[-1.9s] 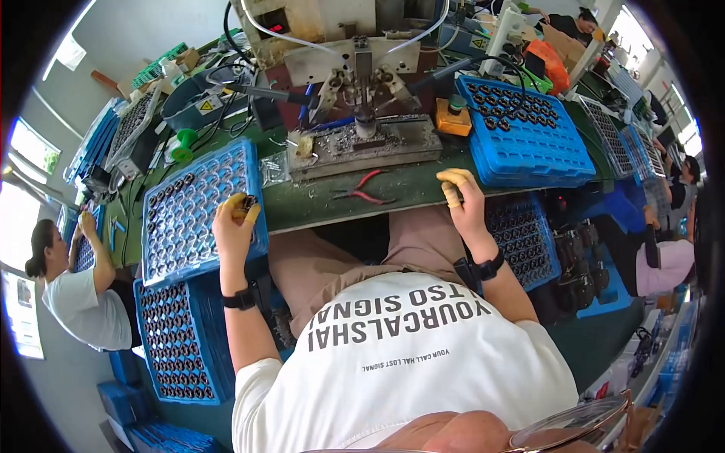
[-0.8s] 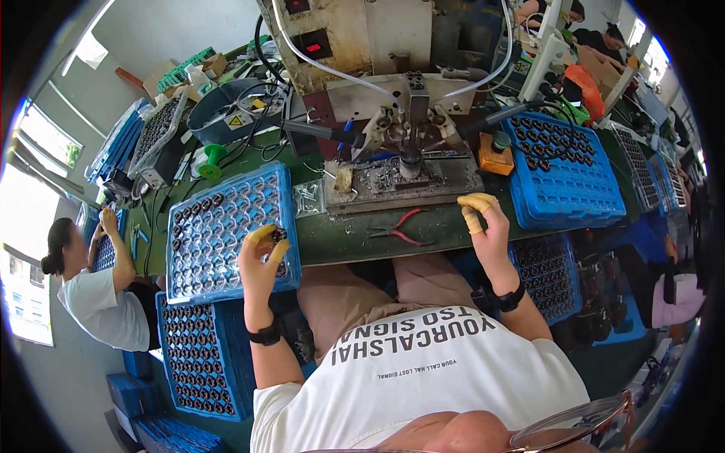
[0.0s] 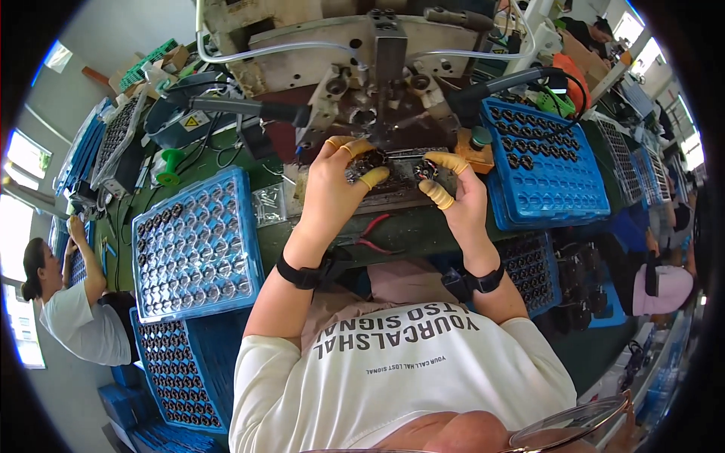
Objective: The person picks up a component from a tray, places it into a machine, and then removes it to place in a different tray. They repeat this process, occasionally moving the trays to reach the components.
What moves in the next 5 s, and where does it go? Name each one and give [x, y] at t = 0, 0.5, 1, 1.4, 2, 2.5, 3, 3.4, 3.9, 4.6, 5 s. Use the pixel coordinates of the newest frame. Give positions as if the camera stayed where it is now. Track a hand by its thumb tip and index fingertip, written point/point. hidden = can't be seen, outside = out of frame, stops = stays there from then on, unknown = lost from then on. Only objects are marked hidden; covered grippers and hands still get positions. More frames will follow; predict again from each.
black ring component: [425, 171] [468, 160] [485, 157] [563, 187] [543, 164] stops
black ring component: [373, 162] [378, 163] [383, 162] [383, 162] [383, 162] [383, 162] [383, 162] [383, 162] [383, 162] [432, 175] [454, 178]
black ring component: [177, 210] [177, 210] [177, 210] [185, 220] [198, 237] [250, 240] [254, 242] [256, 244] [255, 244] [373, 159] [381, 161]
left hand: [381, 172]/[369, 146] [390, 176]/[374, 147] [201, 238]/[192, 225] [145, 259]/[136, 256] [204, 248]/[192, 227] [256, 250]/[245, 231] [263, 251]/[250, 235] [264, 252]/[251, 236] [264, 252]/[252, 237] [385, 171]/[372, 143] [393, 177]/[377, 150]
right hand: [418, 185]/[427, 161] [463, 168]/[478, 148] [485, 158]/[497, 141] [566, 191]/[568, 170] [539, 170]/[544, 158] [563, 170]/[563, 161] [565, 165]/[568, 157] [571, 167]/[572, 159] [431, 207]/[442, 190] [420, 187]/[432, 158] [440, 190]/[455, 163]

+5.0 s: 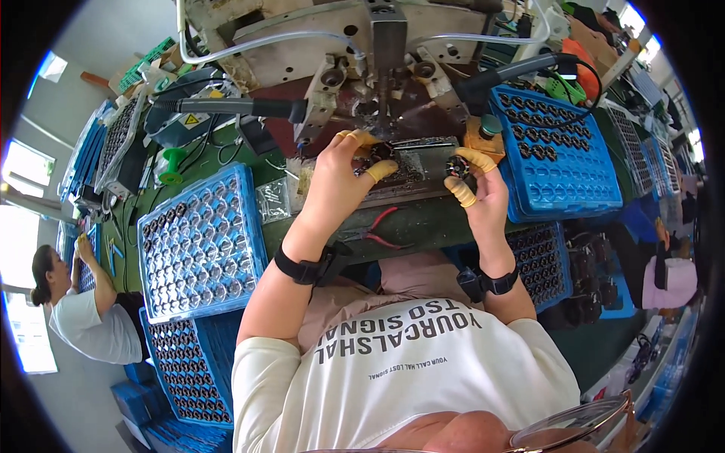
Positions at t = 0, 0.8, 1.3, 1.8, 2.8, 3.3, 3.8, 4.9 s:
black ring component: [458, 168] [485, 145] [588, 170] [567, 153] stops
black ring component: [181, 210] [178, 212] [176, 214] [164, 233] [227, 238] [224, 236] [222, 234] hidden
left hand: [393, 168]/[376, 141] [197, 218]/[193, 206] [169, 219]/[161, 223] [164, 246]/[156, 227] [239, 236]/[228, 222] [238, 259]/[226, 246] [240, 233]/[225, 225] [225, 233]/[205, 219]
right hand: [444, 181]/[458, 152] [485, 145]/[495, 128] [579, 172]/[585, 153] [565, 153]/[568, 141] [563, 144]/[564, 140] [562, 150]/[564, 143] [567, 154]/[569, 148] [631, 254]/[626, 240]

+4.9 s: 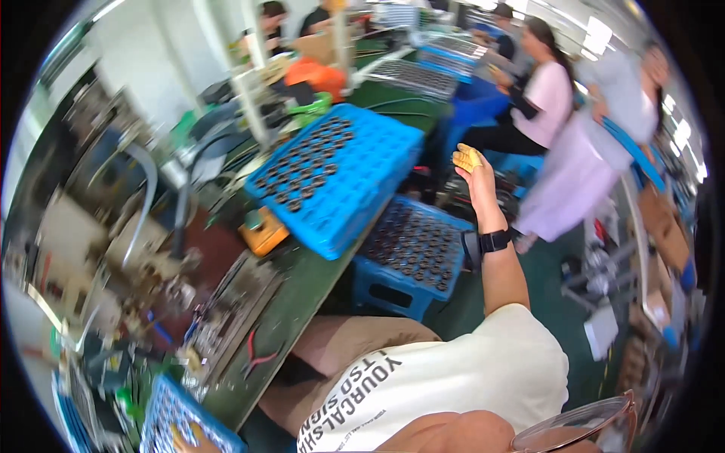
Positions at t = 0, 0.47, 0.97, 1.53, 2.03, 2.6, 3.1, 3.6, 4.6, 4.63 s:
blue tray full of black ring components: [632, 153] [632, 153] [557, 208] [622, 262] [641, 318] outside outside outside outside outside
left hand: [192, 426]/[174, 426] [331, 287]/[316, 250] [510, 190]/[509, 188] [530, 251]/[516, 228] [585, 370]/[553, 329] unknown
right hand: [472, 149]/[459, 145] [612, 246]/[603, 230] [585, 193]/[572, 187] [624, 284]/[611, 288] [571, 239]/[552, 256] [438, 323]/[414, 364] [429, 234]/[408, 263] [445, 179]/[426, 199] [512, 135]/[496, 99] [498, 138]/[482, 104]

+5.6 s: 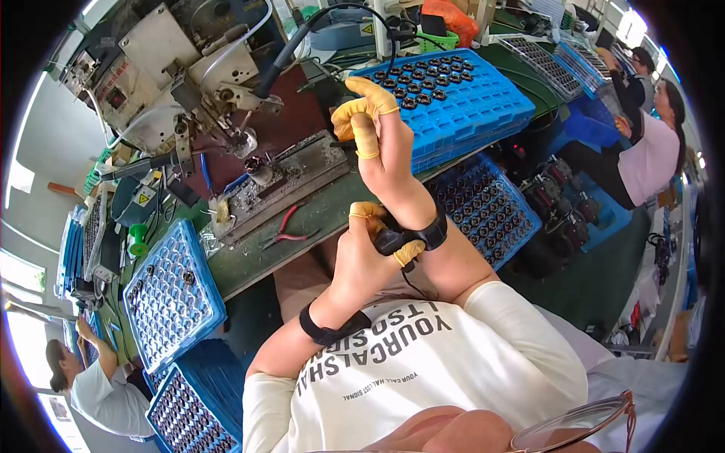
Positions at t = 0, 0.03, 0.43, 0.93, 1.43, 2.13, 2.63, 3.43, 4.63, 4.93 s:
black ring component: [256, 164] [256, 164] [256, 164] [256, 164] [256, 164] [256, 164] [256, 164] [274, 169] [322, 198] [336, 206]
black ring component: [189, 277] [189, 277] [189, 277] [189, 277] [189, 277] [189, 277] [189, 277] [189, 277] [204, 176] [205, 175]
left hand: [419, 246]/[382, 216] [418, 246]/[380, 216] [391, 251]/[370, 216] [176, 140]/[201, 109] [230, 120]/[212, 107] [213, 124]/[224, 107] [198, 137]/[216, 121] [190, 267]/[180, 257] [236, 182]/[226, 174] [235, 180]/[222, 173]
right hand: [365, 108]/[356, 83] [356, 113]/[351, 85] [382, 96]/[357, 85] [263, 255]/[260, 220] [247, 235]/[256, 212] [245, 248]/[254, 226] [247, 251]/[253, 233] [227, 184]/[230, 161] unknown

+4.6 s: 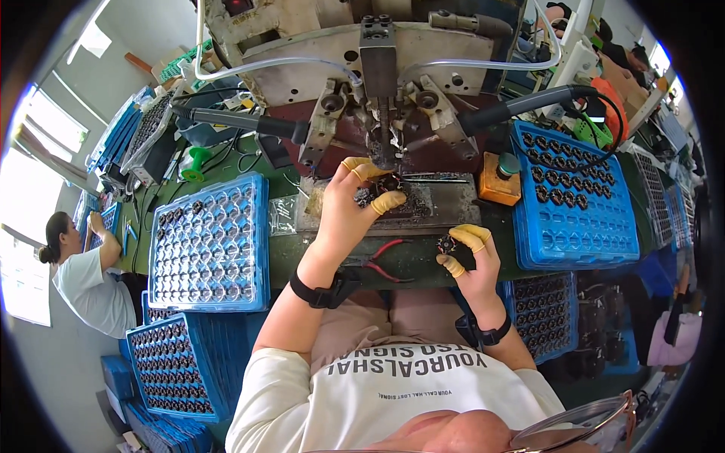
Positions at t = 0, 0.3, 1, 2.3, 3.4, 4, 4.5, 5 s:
black ring component: [437, 236] [445, 243] [439, 246] [585, 217] hidden hidden [592, 204] [592, 204]
black ring component: [197, 206] [197, 206] [197, 206] hidden hidden [198, 205] [177, 201] [248, 227]
left hand: [401, 199]/[384, 172] [401, 196]/[379, 169] [396, 200]/[388, 180] [322, 263]/[293, 242] [187, 211]/[177, 193] [205, 204]/[192, 200] [177, 204]/[173, 185] [253, 236]/[247, 222]

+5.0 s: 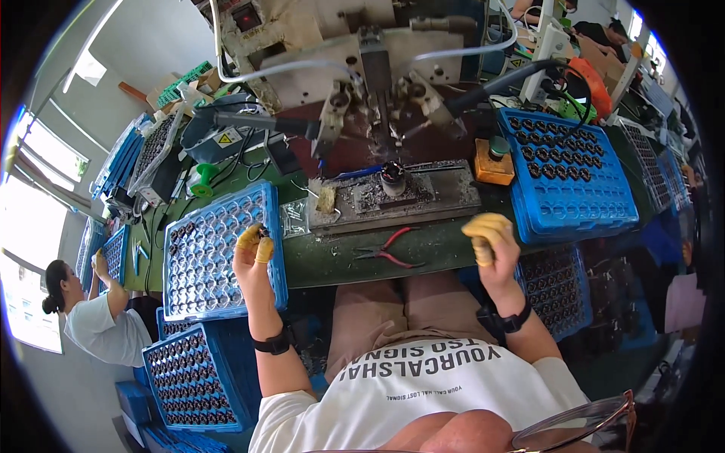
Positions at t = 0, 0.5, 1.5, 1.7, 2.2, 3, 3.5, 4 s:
black ring component: [392, 173] [392, 173] [500, 221] [492, 213] [490, 200] [482, 174] [591, 172] [588, 168]
black ring component: [262, 233] [282, 231] [389, 174] stops
left hand: [268, 240]/[261, 228] [292, 238]/[277, 221] [404, 186]/[383, 163] [405, 190]/[381, 166] [405, 188]/[390, 163] [323, 233]/[294, 220] [327, 233]/[303, 217] [321, 229]/[298, 211]
right hand: [471, 236]/[469, 229] [431, 186]/[446, 159] [489, 232]/[506, 208] [482, 225]/[498, 201] [482, 210]/[498, 188] [474, 185]/[484, 167] [585, 176]/[593, 163] [587, 172]/[594, 157]

